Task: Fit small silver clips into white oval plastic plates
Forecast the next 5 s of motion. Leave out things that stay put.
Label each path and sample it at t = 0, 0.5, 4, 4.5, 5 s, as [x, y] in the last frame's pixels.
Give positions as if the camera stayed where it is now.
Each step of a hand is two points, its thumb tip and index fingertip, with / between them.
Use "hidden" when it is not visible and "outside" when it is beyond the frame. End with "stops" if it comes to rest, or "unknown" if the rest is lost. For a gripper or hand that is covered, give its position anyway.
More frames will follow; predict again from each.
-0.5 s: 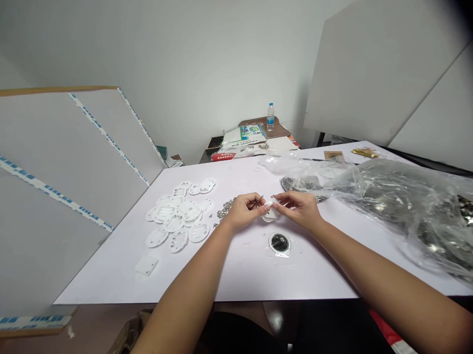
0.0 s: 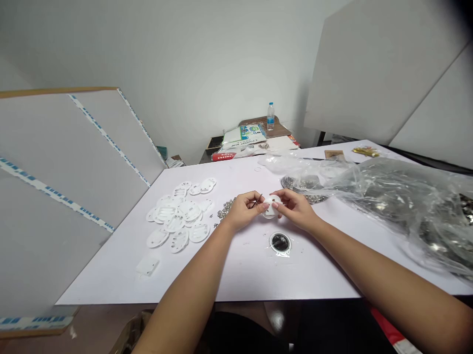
left hand: [269, 206]/[264, 205] [267, 204]/[260, 205] [265, 202]/[266, 200] [225, 200]/[222, 194] [217, 207]/[211, 200]

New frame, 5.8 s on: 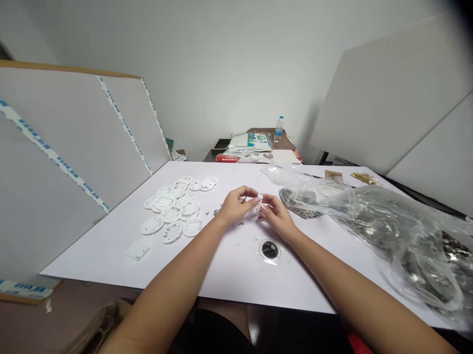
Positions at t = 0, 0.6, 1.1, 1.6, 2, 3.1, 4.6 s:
white oval plastic plate: [258, 205] [272, 202] [277, 201] [275, 200] [273, 201] [268, 204] [267, 204]
small silver clip: hidden hidden hidden [244, 201] [246, 200] [256, 198] [257, 200]
left hand: [258, 197]/[256, 194] [248, 207]/[246, 208] [246, 203]/[246, 208] [242, 205]/[241, 206] [243, 200]/[243, 203] [254, 199]/[258, 199] [256, 201]/[259, 199]
right hand: [263, 207]/[261, 198] [269, 203]/[272, 198] [272, 203]/[274, 199] [273, 201]/[273, 197] [272, 202]/[272, 198] [269, 204]/[268, 200] [268, 205]/[267, 203]

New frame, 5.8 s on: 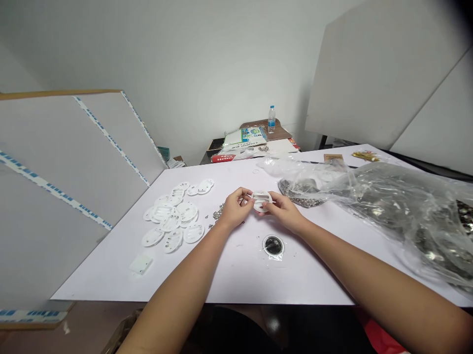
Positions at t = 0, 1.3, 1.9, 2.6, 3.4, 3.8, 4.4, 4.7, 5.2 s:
thin dark metal tool: [243, 200] [253, 204] [255, 201] hidden hidden hidden hidden hidden hidden
left hand: [255, 199]/[253, 196] [253, 205]/[257, 203] [251, 205]/[257, 201] [250, 206]/[258, 200] [251, 206]/[258, 200] [252, 206]/[258, 202] [251, 210]/[258, 204] [251, 212]/[258, 204] [251, 208]/[258, 203]

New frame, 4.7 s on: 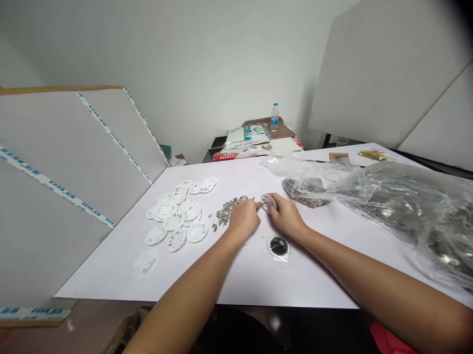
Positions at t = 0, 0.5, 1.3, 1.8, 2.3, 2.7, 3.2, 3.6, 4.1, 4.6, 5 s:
thin dark metal tool: hidden hidden hidden hidden hidden [256, 198] [254, 194] [251, 195] [248, 194] [245, 193] [244, 192]
left hand: [255, 211]/[262, 203] [256, 207]/[262, 202] [252, 211]/[260, 209] [252, 209]/[261, 204] [254, 208]/[259, 193] [260, 200]/[264, 191] [265, 200]/[259, 202] [264, 204]/[255, 208] [253, 200]/[252, 202] [224, 223]/[223, 219] [227, 211]/[226, 213]
right hand: [270, 204]/[264, 198] [271, 204]/[266, 200] [269, 205]/[262, 202] [270, 203]/[264, 199] [273, 199]/[269, 191] [272, 198]/[270, 190] [273, 193]/[270, 197] [271, 197]/[273, 204] [269, 197]/[276, 206] [268, 199]/[279, 206] [267, 200]/[273, 205]

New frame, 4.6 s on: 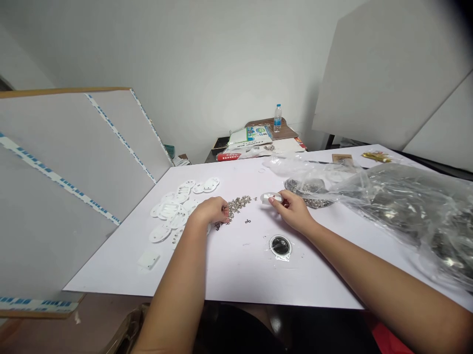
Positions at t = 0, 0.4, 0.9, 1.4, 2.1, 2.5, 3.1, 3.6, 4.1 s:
thin dark metal tool: [248, 193] [246, 192] [244, 191] [251, 194] [257, 200] [257, 200] [257, 199] [257, 200] [252, 194]
small silver clip: hidden [231, 205] [255, 197] [260, 199] hidden hidden hidden hidden hidden
left hand: [226, 222]/[226, 218] [230, 211]/[229, 212] [254, 195]/[253, 196] [260, 199]/[259, 200] [263, 200]/[257, 206] [262, 202]/[259, 207] [261, 201]/[257, 208] [263, 203]/[258, 208] [265, 201]/[258, 203]
right hand: [271, 199]/[281, 206] [270, 201]/[276, 205] [268, 209]/[265, 206] [273, 209]/[267, 208] stops

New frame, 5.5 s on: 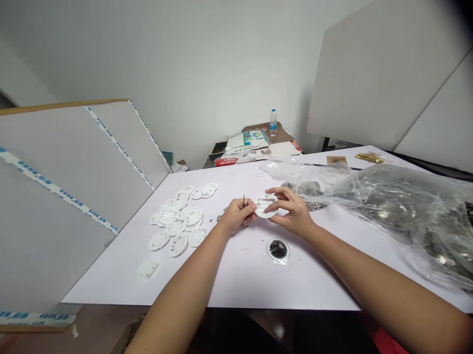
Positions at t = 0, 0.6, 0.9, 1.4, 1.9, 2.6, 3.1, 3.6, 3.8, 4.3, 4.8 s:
thin dark metal tool: [243, 202] [241, 201] [250, 204] [254, 216] [256, 217] [257, 217] [258, 217] [254, 213] [249, 206] stops
left hand: [257, 205]/[252, 212] [260, 208]/[250, 213] [259, 207]/[256, 212] [253, 217]/[257, 219] [253, 218]/[257, 221] [249, 220]/[251, 223] [250, 220]/[253, 223] [253, 214]/[258, 215] [258, 208]/[260, 202] [260, 208]/[258, 208] [259, 209]/[256, 211]
right hand: [272, 212]/[266, 213] [269, 214]/[266, 216] [272, 212]/[268, 215] [270, 219]/[264, 215] [270, 220]/[265, 216] [270, 220]/[267, 219] [270, 220]/[267, 219] [269, 217]/[269, 213] [267, 205]/[270, 203] [266, 206]/[272, 212] [263, 209]/[274, 216]

